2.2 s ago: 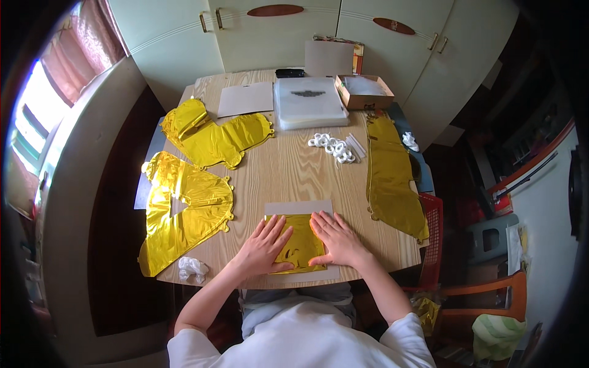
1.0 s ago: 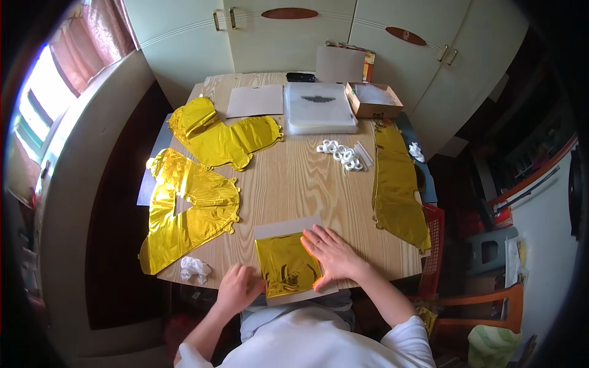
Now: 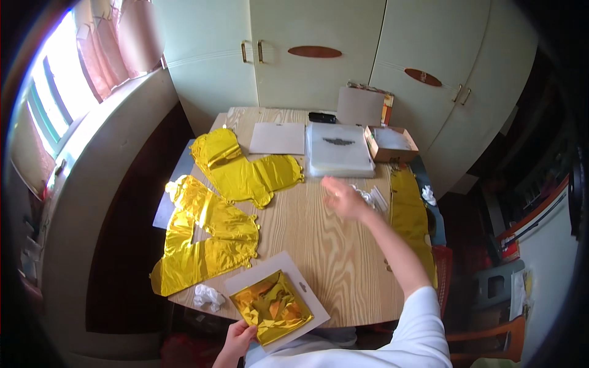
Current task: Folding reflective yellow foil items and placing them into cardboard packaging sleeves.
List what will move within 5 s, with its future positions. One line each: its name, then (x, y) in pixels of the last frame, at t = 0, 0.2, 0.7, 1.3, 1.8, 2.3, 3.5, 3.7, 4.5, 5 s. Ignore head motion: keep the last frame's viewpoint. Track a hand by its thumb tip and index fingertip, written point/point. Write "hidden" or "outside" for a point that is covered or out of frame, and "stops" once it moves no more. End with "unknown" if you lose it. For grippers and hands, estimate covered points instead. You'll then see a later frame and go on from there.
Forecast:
folded gold foil balloon: (272, 306) (265, 301) (268, 295) (260, 301) (277, 312) (277, 304) (287, 292) (287, 293) (295, 299) (297, 303)
cardboard backing card: (277, 301) (270, 294) (273, 288) (266, 295) (282, 308) (283, 300) (292, 288) (291, 289) (297, 296) (297, 300)
clear plastic bag with warning text: (339, 147) (342, 147) (340, 149) (312, 222) (321, 232) (324, 244) (309, 275) (305, 280) (301, 291) (300, 296)
left hand: (254, 326)/(259, 323) (248, 319)/(251, 315) (249, 315)/(253, 311) (246, 324)/(249, 320) (260, 331)/(265, 328) (265, 322)/(266, 324) (285, 317)/(290, 311) (286, 320)/(293, 315) (284, 327)/(288, 326) (287, 333)/(292, 333)
right hand: (321, 201)/(322, 180) (335, 157)/(341, 142) (337, 151)/(339, 148) (306, 250)/(311, 237) (313, 263)/(313, 253) (311, 269)/(312, 266) (298, 297)/(299, 298) (297, 301)/(298, 303) (297, 318)/(300, 318) (296, 329)/(296, 323)

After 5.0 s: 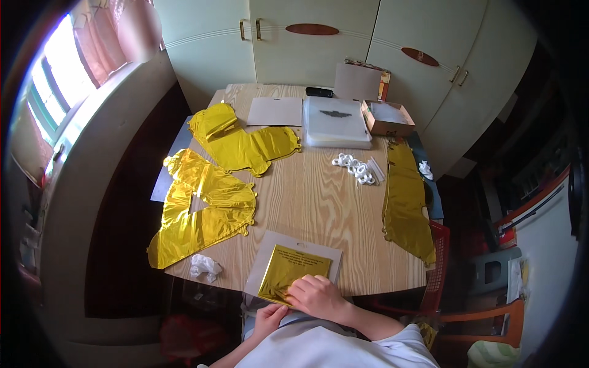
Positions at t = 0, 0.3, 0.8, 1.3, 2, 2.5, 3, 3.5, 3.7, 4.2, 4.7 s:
folded gold foil balloon: (294, 273) (299, 271) (303, 266) (305, 262) (309, 254) (308, 250) (309, 235) (314, 225) (310, 221) (311, 223) (310, 227)
cardboard backing card: (294, 270) (299, 268) (302, 262) (304, 259) (306, 251) (306, 247) (305, 232) (311, 224) (307, 220) (309, 221) (307, 225)
clear plastic bag with warning text: (297, 264) (301, 264) (302, 260) (304, 259) (306, 251) (306, 247) (306, 235) (313, 228) stops
small white ribbon coil: hidden hidden hidden hidden hidden hidden hidden hidden (364, 166) (309, 243) (307, 250)
left hand: (284, 306)/(289, 306) (283, 303)/(291, 302) (283, 304)/(297, 301) (294, 312)/(296, 304) (285, 279)/(288, 270) (288, 277)/(292, 268) (279, 257)/(283, 245) (281, 238)/(284, 231) (279, 237)/(283, 229) (281, 242)/(282, 234) (285, 246)/(285, 241)
right hand: (293, 300)/(293, 292) (292, 303)/(288, 293) (296, 297)/(290, 285) (310, 292)/(308, 276) (328, 283)/(320, 274) (325, 276)/(322, 270) (338, 255)/(335, 248) (364, 169)/(362, 168) (365, 168)/(363, 166) (320, 247)/(322, 247) (300, 279)/(306, 267)

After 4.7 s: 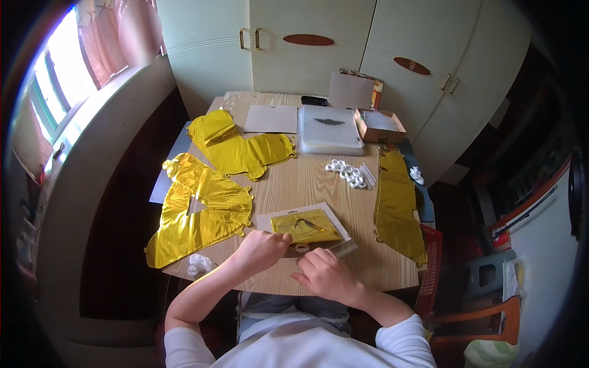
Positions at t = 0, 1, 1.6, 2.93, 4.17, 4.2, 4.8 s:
thin translucent straw: hidden hidden hidden (373, 186) (330, 243) (329, 242) (326, 228)
left hand: (280, 246)/(281, 241) (278, 251)/(281, 239) (299, 250)/(303, 230) (315, 262)/(320, 235) (313, 259)/(323, 249) (312, 259)/(323, 250) (313, 260)/(318, 243)
right hand: (295, 277)/(301, 265) (290, 288)/(299, 252) (363, 197)/(363, 196) (376, 187)/(377, 186) (329, 268)/(328, 256) (329, 268)/(328, 256) (331, 256)/(330, 248)

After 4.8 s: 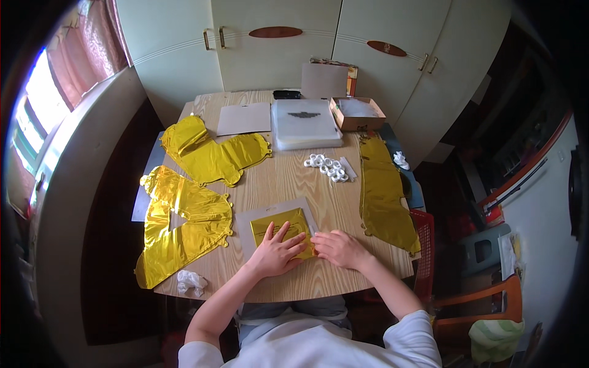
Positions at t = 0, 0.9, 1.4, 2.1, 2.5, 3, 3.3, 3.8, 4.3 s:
folded gold foil balloon: (283, 235) (287, 239) (288, 244) (288, 244) (289, 246) (291, 258) (292, 257) (292, 258) (292, 266)
cardboard backing card: (279, 231) (283, 236) (284, 241) (283, 241) (285, 244) (287, 254) (288, 253) (288, 255) (288, 263)
clear plastic bag with warning text: (280, 232) (284, 237) (285, 242) (284, 242) (286, 244) (288, 255) (289, 254) (289, 255) (289, 262)
thin translucent straw: (311, 227) (319, 236) (323, 245) (322, 243) (323, 247) (326, 262) (325, 253) (326, 258) (327, 266)
left hand: (301, 261)/(305, 244) (261, 273)/(266, 264) (257, 284)/(268, 272) (257, 286)/(267, 275) (254, 286)/(268, 276) (267, 293)/(269, 284) (269, 287)/(269, 282) (262, 301)/(261, 291) (258, 298)/(257, 296)
right hand: (320, 256)/(318, 247) (317, 262)/(310, 257) (290, 287)/(286, 281) (268, 290)/(268, 288) (300, 283)/(305, 282) (352, 269)/(355, 258) (317, 283)/(314, 270) (327, 295)/(324, 275) (329, 291)/(330, 283)

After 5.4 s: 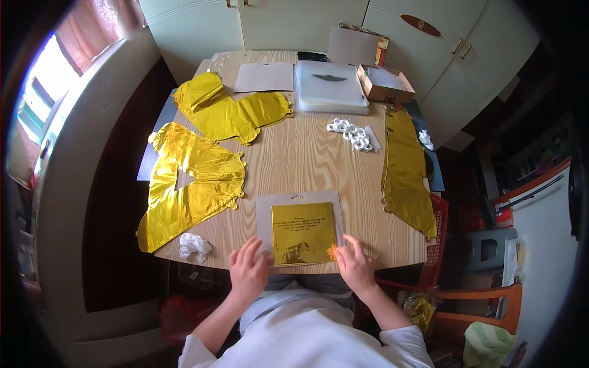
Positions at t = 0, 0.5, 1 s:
left hand: (266, 261)/(267, 253) (312, 285)/(308, 253) (294, 285)/(285, 252)

